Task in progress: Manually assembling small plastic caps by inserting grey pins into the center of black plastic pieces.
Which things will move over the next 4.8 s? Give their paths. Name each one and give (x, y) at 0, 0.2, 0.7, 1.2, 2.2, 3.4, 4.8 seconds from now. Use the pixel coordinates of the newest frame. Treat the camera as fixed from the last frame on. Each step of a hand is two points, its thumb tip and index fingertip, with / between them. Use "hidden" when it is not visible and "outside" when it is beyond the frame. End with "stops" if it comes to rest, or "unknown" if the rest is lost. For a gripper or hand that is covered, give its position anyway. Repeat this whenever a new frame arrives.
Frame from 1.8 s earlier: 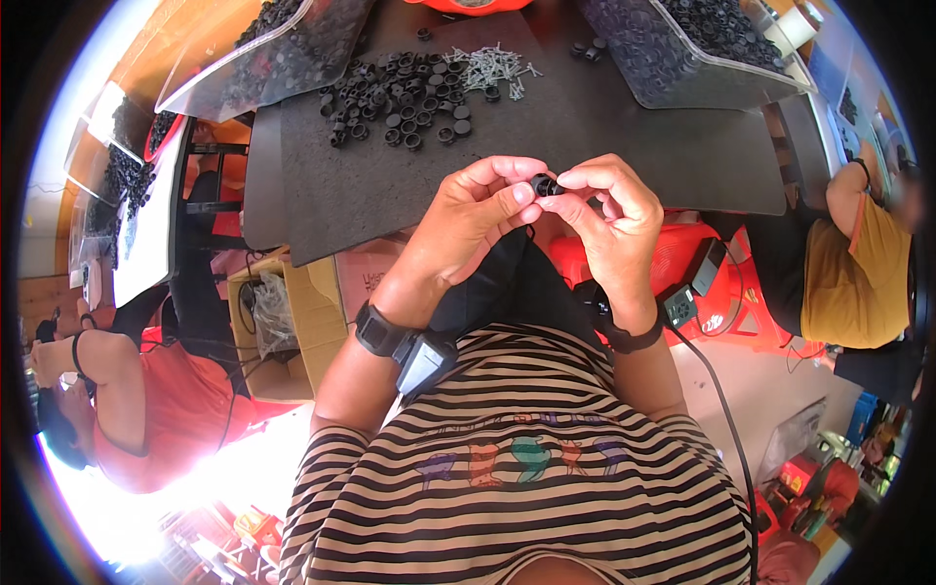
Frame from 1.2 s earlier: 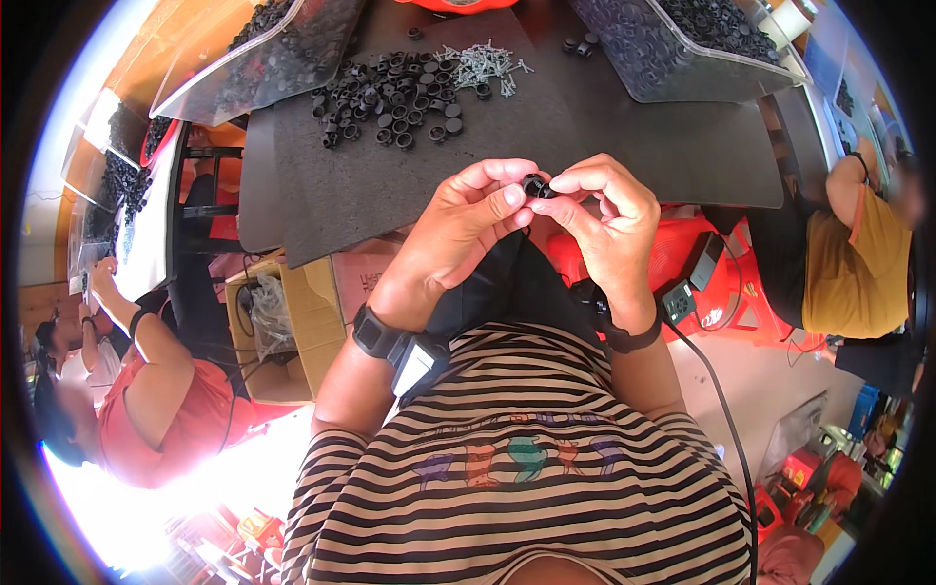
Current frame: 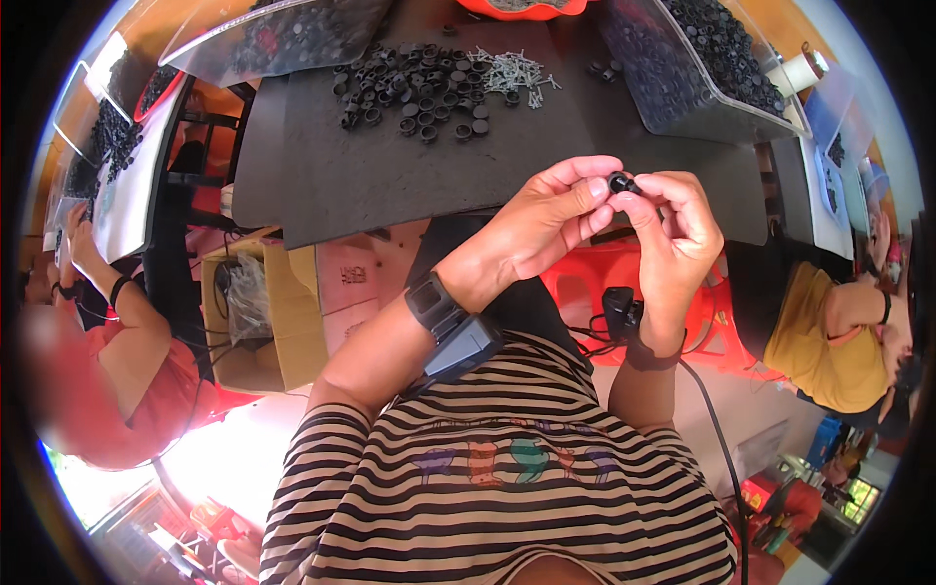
black plastic cap assembly: (620, 183) (625, 180) (623, 181) (631, 187) (629, 195) (627, 224) (601, 239)
left hand: (593, 183)/(610, 168) (599, 179)/(615, 161) (600, 182)/(615, 163) (606, 185)/(626, 168) (610, 195)/(626, 175) (609, 217)/(625, 206) (582, 232)/(587, 224)
right hand: (620, 194)/(636, 181) (636, 191)/(650, 177) (633, 195)/(643, 178) (643, 201)/(656, 184) (630, 205)/(642, 193) (624, 226)/(649, 205) (583, 255)/(606, 223)

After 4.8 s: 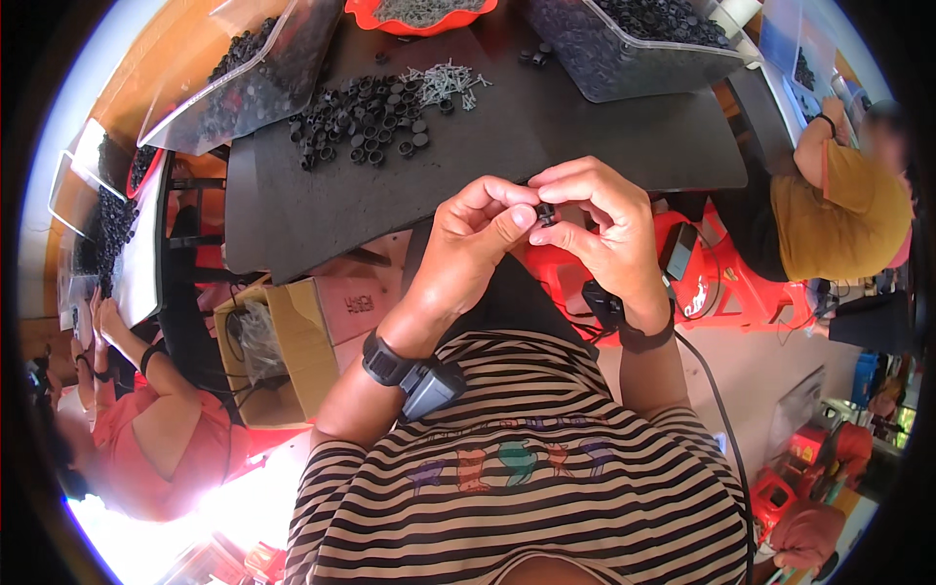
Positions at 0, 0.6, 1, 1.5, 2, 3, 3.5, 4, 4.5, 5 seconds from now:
black plastic cap assembly: (546, 215) (542, 223) (542, 226) (542, 236) (533, 234) (489, 251) (464, 250) (451, 255) (450, 233) hidden
left hand: (526, 212)/(530, 204) (516, 216)/(521, 202) (516, 222)/(517, 221) (520, 228)/(521, 226) (517, 228)/(518, 230) (471, 240)/(477, 208) (452, 237)/(448, 209) (433, 245)/(431, 217) (417, 212)/(435, 182) (353, 158)/(362, 134)
right hand: (531, 235)/(543, 198) (525, 238)/(545, 205) (522, 242)/(545, 207) (527, 261)/(542, 218) (514, 257)/(534, 217) (476, 277)/(497, 236) (448, 269)/(468, 235) (439, 277)/(455, 245) (446, 251)/(456, 219) (447, 241)/(456, 162)

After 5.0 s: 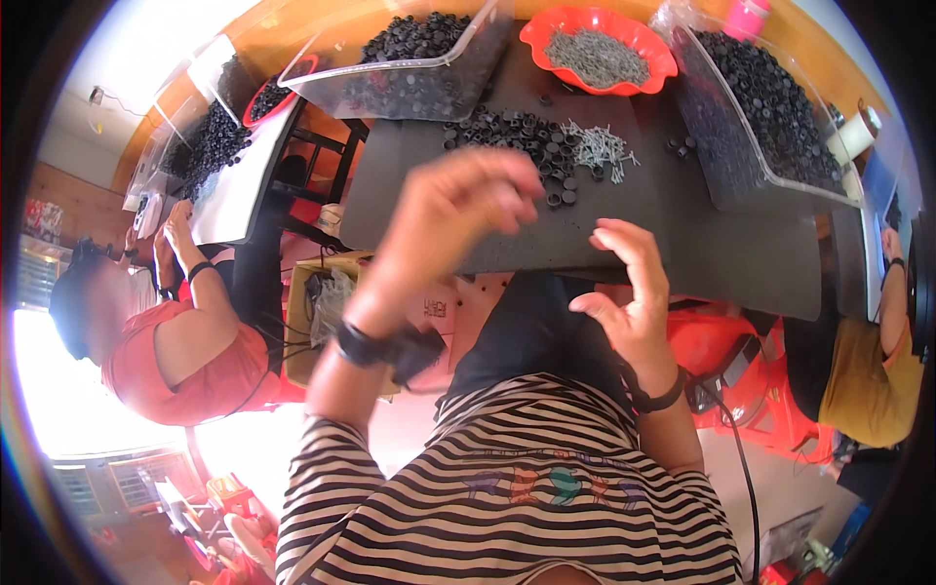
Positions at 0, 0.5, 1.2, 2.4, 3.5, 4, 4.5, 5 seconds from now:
small black plastic piece with hole: hidden hidden hidden (651, 198) (651, 203) (660, 221) (643, 206) (635, 226)
grey pin: hidden hidden hidden hidden (614, 191) (611, 179) (596, 169) (586, 225)
left hand: (514, 197)/(528, 178) (444, 163)/(443, 143) (480, 190)/(476, 170) (606, 185)/(610, 172) (602, 187)/(605, 182) (596, 174)/(600, 175) (585, 175)/(587, 168) (577, 223)/(591, 212)
right hand: (570, 300)/(600, 234) (625, 246)/(632, 235) (599, 244)/(606, 219) (649, 205)/(654, 191) (645, 212)/(653, 198) (657, 230)/(664, 214) (639, 215)/(648, 204) (636, 237)/(643, 222)

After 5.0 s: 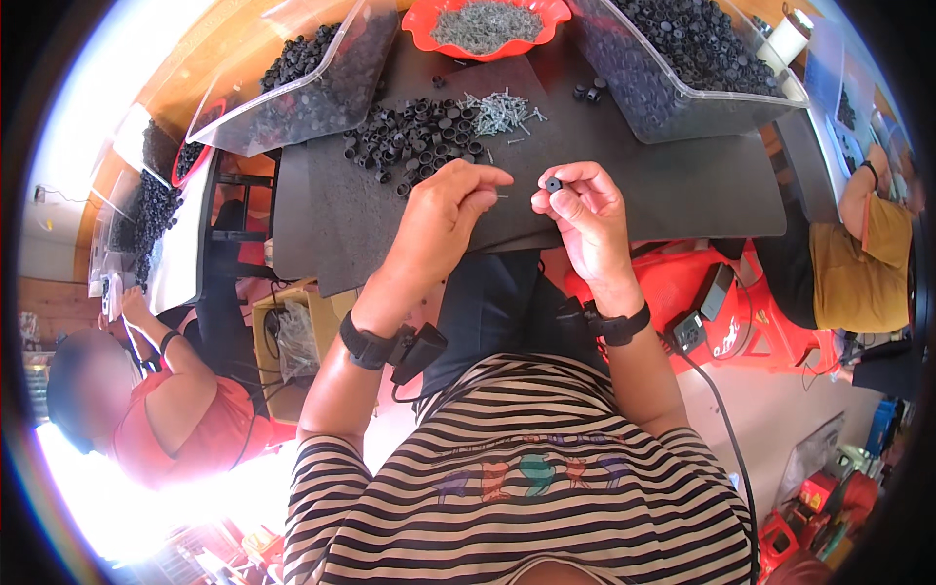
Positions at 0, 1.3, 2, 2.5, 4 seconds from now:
small black plastic piece with hole: (553, 184) (544, 197) (545, 190) (536, 201) (524, 220)
grey pin: (502, 196) (534, 199) (536, 188) (524, 201) hidden
black plastic cap: hidden hidden (434, 196) (499, 207) (510, 222)
left hand: (492, 196)/(504, 182) (528, 208)/(529, 191) (434, 207)/(428, 184) (498, 223)/(499, 188) (507, 234)/(502, 204)
right hand: (556, 195)/(561, 177) (545, 203)/(545, 189) (546, 199)/(549, 182) (535, 210)/(538, 192) (521, 229)/(530, 215)

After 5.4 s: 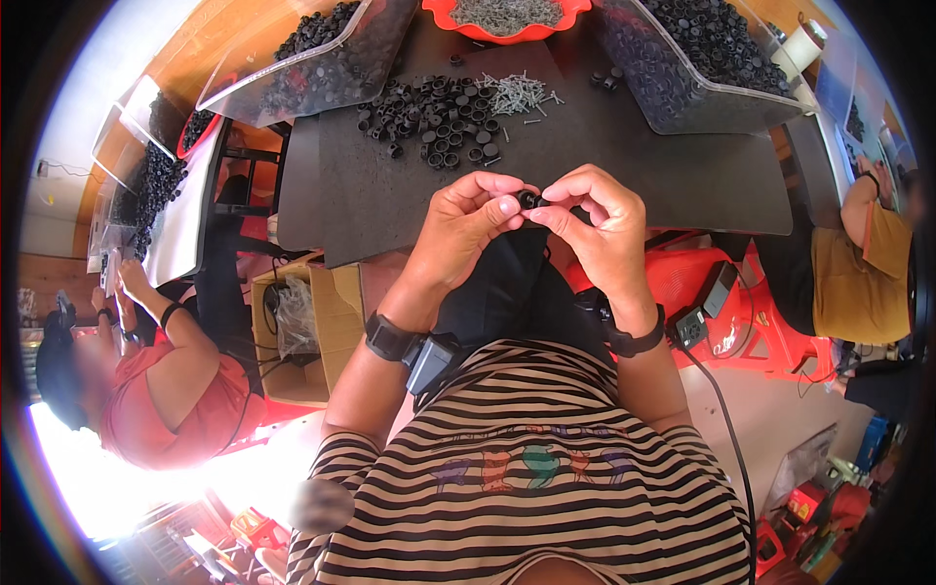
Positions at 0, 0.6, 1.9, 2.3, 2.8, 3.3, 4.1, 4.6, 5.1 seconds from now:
small black plastic piece with hole: (541, 202) (541, 209) (544, 219) (547, 225) (546, 226) (546, 227) (550, 241) stops
black plastic cap: (526, 200) (532, 206) (540, 218) (544, 223) (542, 225) (543, 227) (547, 242) stops
left hand: (509, 199)/(516, 184) (519, 211)/(526, 190) (525, 227)/(527, 212) (529, 226)/(535, 211) (531, 219)/(538, 210) (525, 226)/(540, 213) (531, 237)/(540, 232) (530, 240)/(541, 227) (533, 242)/(542, 235)
right hand: (534, 211)/(548, 199) (533, 221)/(550, 210) (536, 232)/(557, 201) (535, 238)/(558, 213) (530, 241)/(550, 216) (533, 240)/(549, 218) (537, 253)/(558, 234) (534, 254)/(554, 224) (542, 255)/(561, 229)

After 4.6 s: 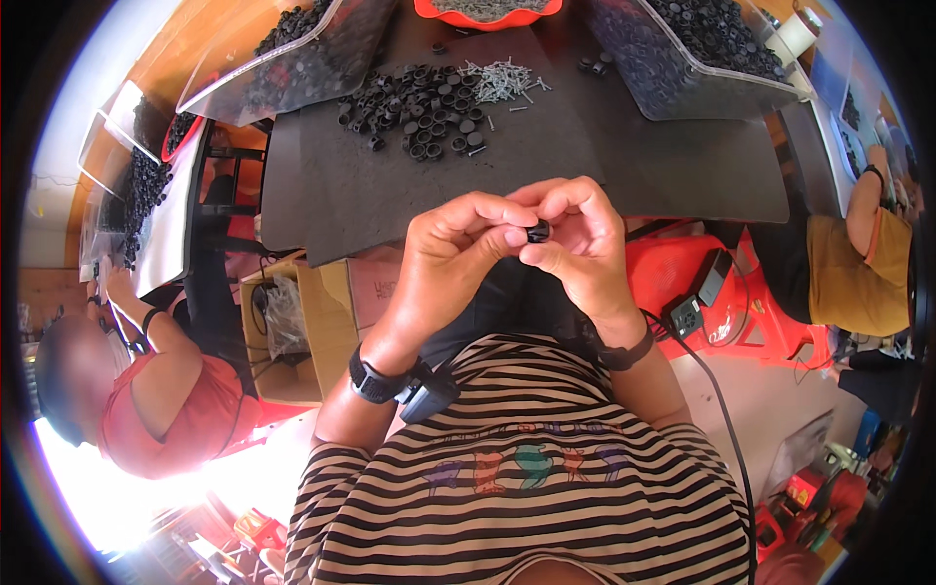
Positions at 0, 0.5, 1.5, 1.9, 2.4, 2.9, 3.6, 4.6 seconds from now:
small black plastic piece with hole: (540, 231) (543, 235) (545, 232) (537, 231) (546, 225) (551, 224) (558, 224) (551, 230)
black plastic cap: (537, 231) (540, 235) (542, 232) (534, 231) (542, 224) (549, 226) (557, 224) (546, 233)
left hand: (517, 232)/(528, 218) (520, 235)/(530, 227) (532, 255)/(533, 228) (531, 255)/(531, 206) (536, 247)/(539, 208) (538, 247)/(543, 213) (532, 224)/(551, 194) (525, 230)/(539, 199)
right hand: (521, 247)/(541, 215) (529, 248)/(550, 220) (526, 245)/(547, 222) (523, 248)/(551, 230) (530, 229)/(557, 221) (534, 229)/(555, 215) (544, 236)/(571, 206) (532, 260)/(553, 202)

